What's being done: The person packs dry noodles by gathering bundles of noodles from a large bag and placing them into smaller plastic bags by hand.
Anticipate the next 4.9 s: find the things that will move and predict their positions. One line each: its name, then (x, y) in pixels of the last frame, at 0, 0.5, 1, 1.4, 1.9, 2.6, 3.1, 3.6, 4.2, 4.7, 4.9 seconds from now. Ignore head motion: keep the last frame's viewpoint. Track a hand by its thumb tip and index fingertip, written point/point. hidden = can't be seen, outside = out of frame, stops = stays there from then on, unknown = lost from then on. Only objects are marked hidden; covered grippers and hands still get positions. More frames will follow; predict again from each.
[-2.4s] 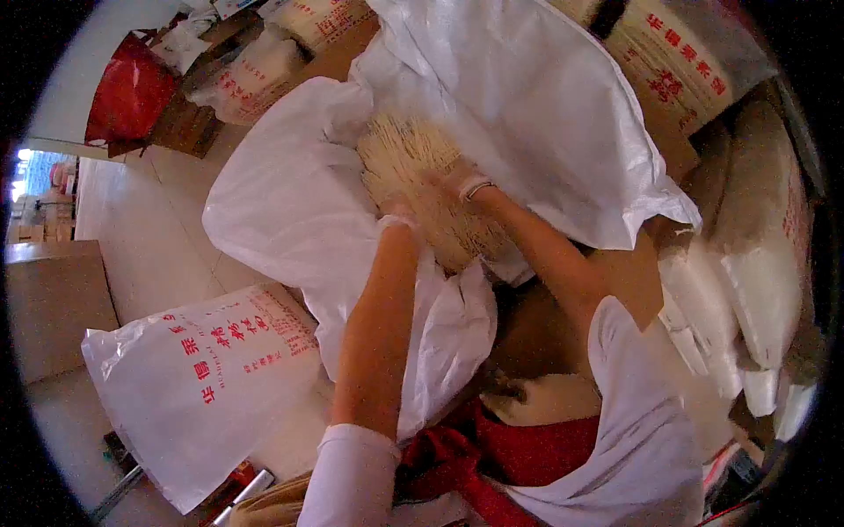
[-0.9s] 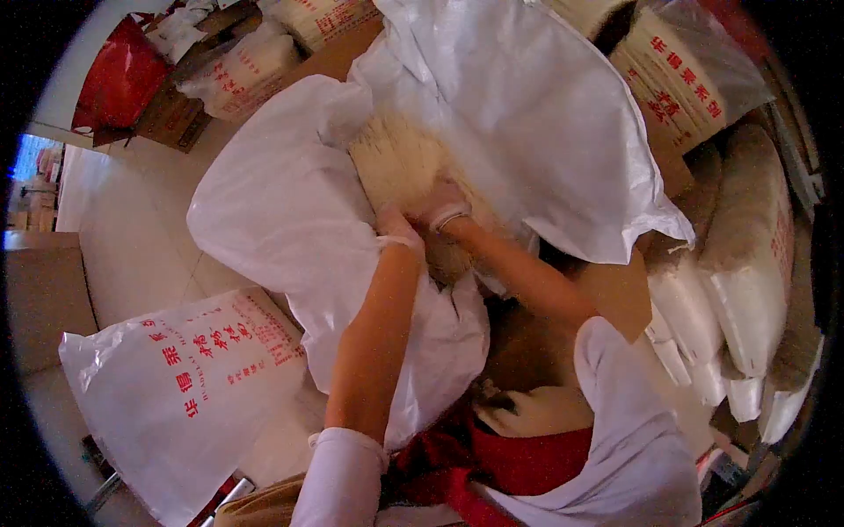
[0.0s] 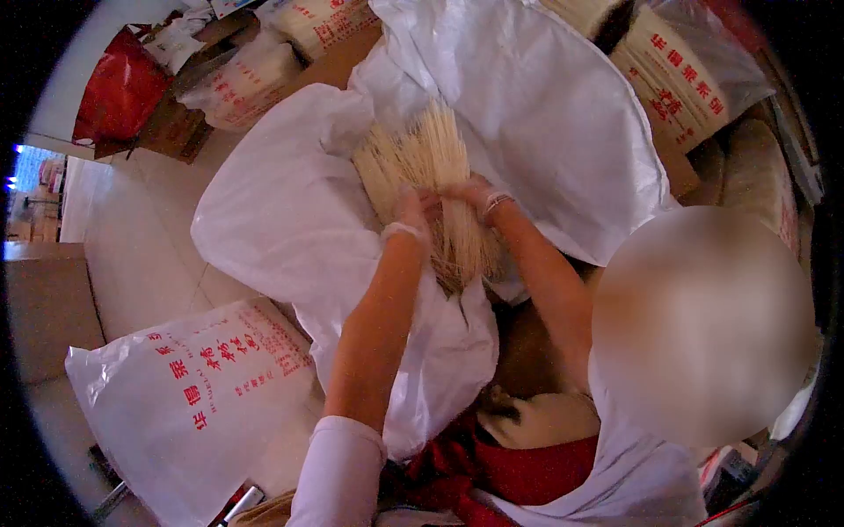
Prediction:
bundle of dry noodles: (451, 195) (457, 189) (449, 176) (439, 166) (439, 192) (419, 178) (436, 170) (436, 172) (454, 162) (489, 147) (485, 142)
left hand: (411, 184)/(430, 186) (400, 181)/(414, 177) (457, 190)/(448, 155) (458, 162)/(452, 145) (464, 197)/(454, 158) (446, 185)/(441, 161) (454, 170)/(448, 152) (456, 175)/(437, 144) (477, 159)/(454, 125) (434, 160)/(429, 138) (446, 173)/(448, 158)
right hand: (441, 188)/(442, 182) (450, 179)/(456, 176) (437, 183)/(435, 159) (422, 177)/(430, 147) (427, 200)/(425, 164) (408, 202)/(402, 169) (422, 182)/(418, 157) (423, 184)/(420, 160) (426, 176)/(426, 157) (469, 137)/(469, 118) (466, 134)/(464, 113)

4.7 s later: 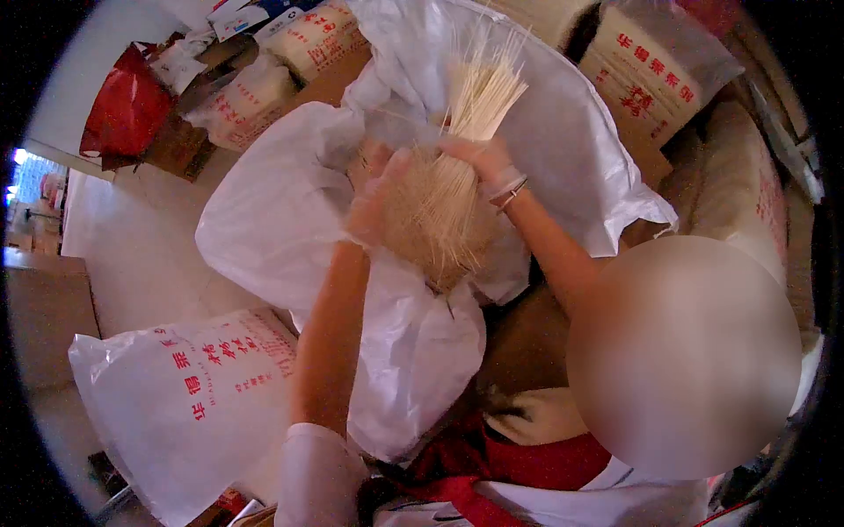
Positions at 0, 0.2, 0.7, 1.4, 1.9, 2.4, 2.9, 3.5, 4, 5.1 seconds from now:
bundle of dry noodles: (464, 152) (461, 148) (472, 117) (486, 102) (487, 112) (460, 165) (466, 122) (452, 113) (454, 115) (413, 219)
left hand: (413, 164)/(410, 147) (427, 178)/(429, 166) (416, 210)/(419, 210) (430, 244)/(425, 227) (405, 164)/(407, 143) (386, 159)/(383, 146) (429, 200)/(437, 195) (391, 246)/(392, 243) (411, 247)/(403, 243) (423, 217)/(433, 211)
right hand: (445, 143)/(445, 127) (441, 141)/(440, 122) (443, 114)/(451, 91) (459, 106)/(466, 86) (462, 118)/(460, 93) (439, 170)/(436, 147) (441, 117)/(441, 95) (429, 93)/(434, 85) (429, 105)/(430, 93) (398, 212)/(389, 207)

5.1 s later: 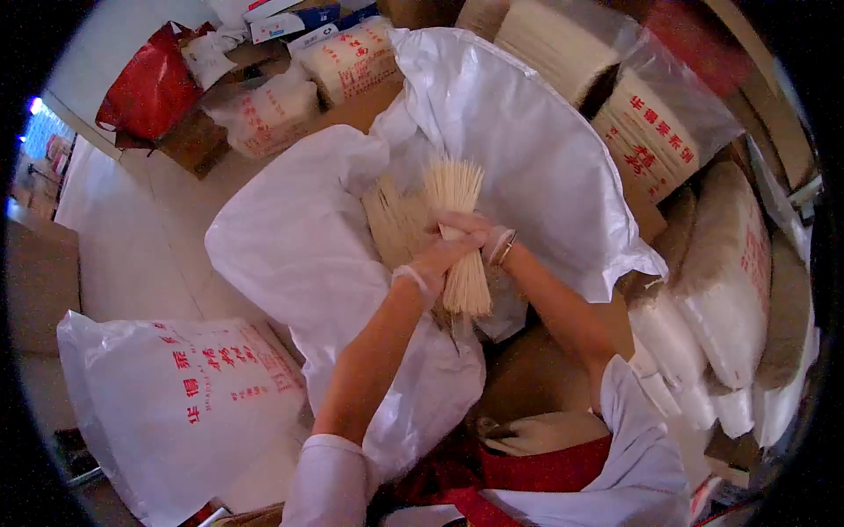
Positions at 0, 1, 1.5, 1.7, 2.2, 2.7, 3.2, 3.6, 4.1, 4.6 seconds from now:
bundle of dry noodles: (459, 237) (466, 259) (476, 263) (473, 265) (463, 305) (405, 318) (435, 298) (455, 290) (457, 289) (450, 273)
left hand: (476, 234)/(480, 231) (477, 257)/(491, 253) (480, 253)/(498, 248) (483, 263)/(494, 263) (471, 307)/(485, 302) (412, 329)/(435, 325) (442, 302)/(460, 299) (459, 297)/(486, 288) (458, 286)/(486, 279) (459, 261)/(475, 257)
right hand: (443, 230)/(432, 224) (462, 186)/(431, 213) (451, 162)/(432, 171) (448, 157)/(432, 167) (451, 108)/(438, 111) (461, 77)/(454, 84) (454, 147)/(448, 143) (426, 158)/(399, 178) (430, 168)/(399, 181) (465, 210)/(434, 240)

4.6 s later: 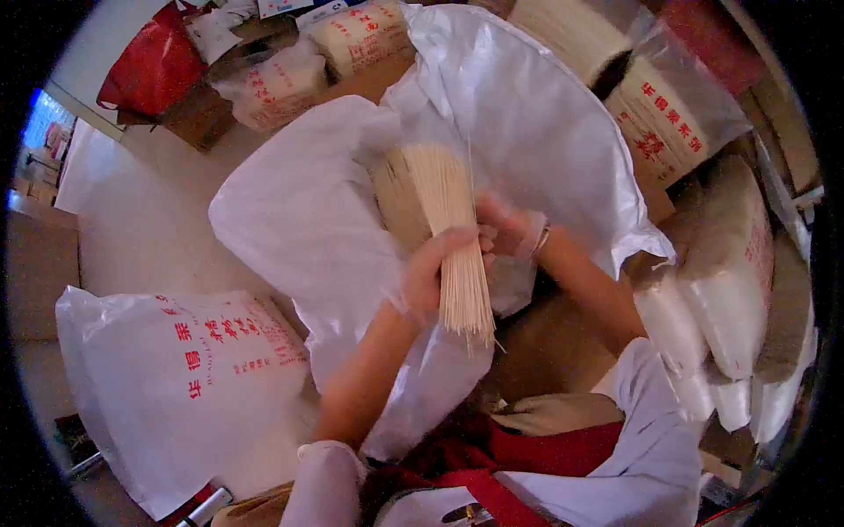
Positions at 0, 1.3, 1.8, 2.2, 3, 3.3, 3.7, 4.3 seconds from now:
bundle of dry noodles: (458, 244) outside (39, 377) (93, 394) hidden hidden hidden hidden
translucent plastic bag with red print: (182, 378) (139, 406) (151, 389) (189, 352) (219, 336) (236, 311) (172, 386) (189, 379)
left hand: (467, 231)/(483, 228) (382, 416)/(389, 395) unknown

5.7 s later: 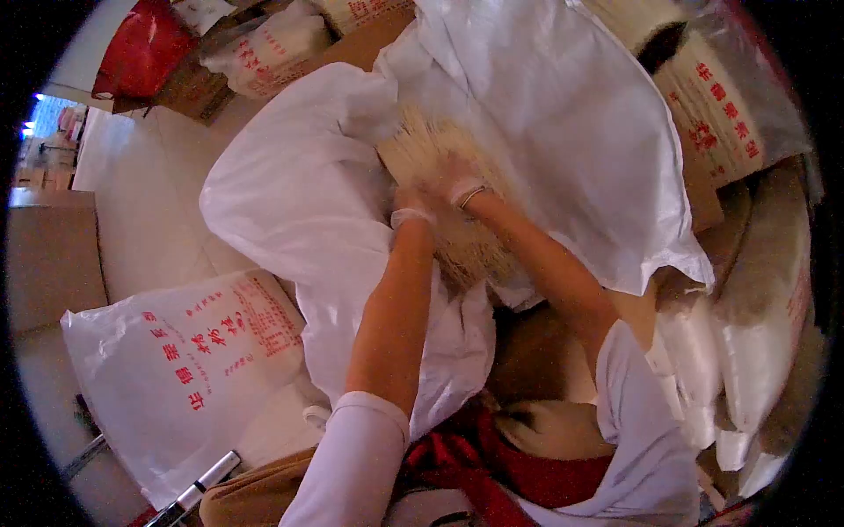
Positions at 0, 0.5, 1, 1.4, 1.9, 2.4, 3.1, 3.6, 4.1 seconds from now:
bundle of dry noodles: hidden (448, 191) (458, 194) (465, 189) (480, 143) (482, 152) (478, 161) (491, 167) (451, 149)
left hand: (430, 193)/(417, 188) (427, 185)/(437, 187) (414, 168)/(428, 160) (463, 159)/(462, 161) (514, 127)/(480, 111) (512, 161)/(484, 123) (500, 178)/(475, 132) (510, 193)/(504, 154) (466, 132)/(461, 122)
right hand: (422, 179)/(443, 154) (418, 187)/(450, 157) (442, 161)/(455, 166) (473, 161)/(483, 166) (490, 117)/(490, 110) (508, 121)/(485, 111) (483, 140)/(477, 129) (486, 133)/(465, 134) (436, 116)/(438, 109)

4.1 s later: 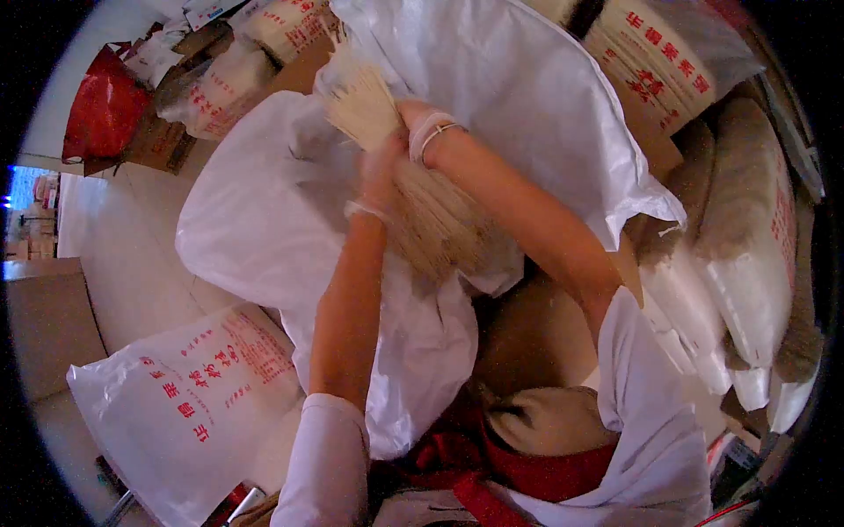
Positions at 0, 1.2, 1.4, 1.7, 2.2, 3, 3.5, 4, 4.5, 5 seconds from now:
bundle of dry noodles: (396, 152) (386, 175) (368, 167) (341, 148) (347, 174) (360, 173) (356, 182) (368, 190) (327, 197) (335, 191)
left hand: (403, 132)/(401, 124) (353, 145)/(364, 137) (323, 135)/(337, 127) (272, 123)/(297, 104) (297, 156)/(315, 137) (305, 157)/(325, 133) (313, 160)/(335, 141) (318, 164)/(353, 140) (270, 177)/(290, 155) (292, 161)/(313, 143)
right hand: (376, 124)/(379, 116) (409, 129)/(397, 88) (563, 135)/(541, 133) (549, 180)/(515, 175) (509, 171)/(487, 166) (518, 171)/(494, 173) (503, 175)/(465, 183) (415, 165)/(403, 150) (463, 129)/(457, 124) (469, 172)/(451, 158)

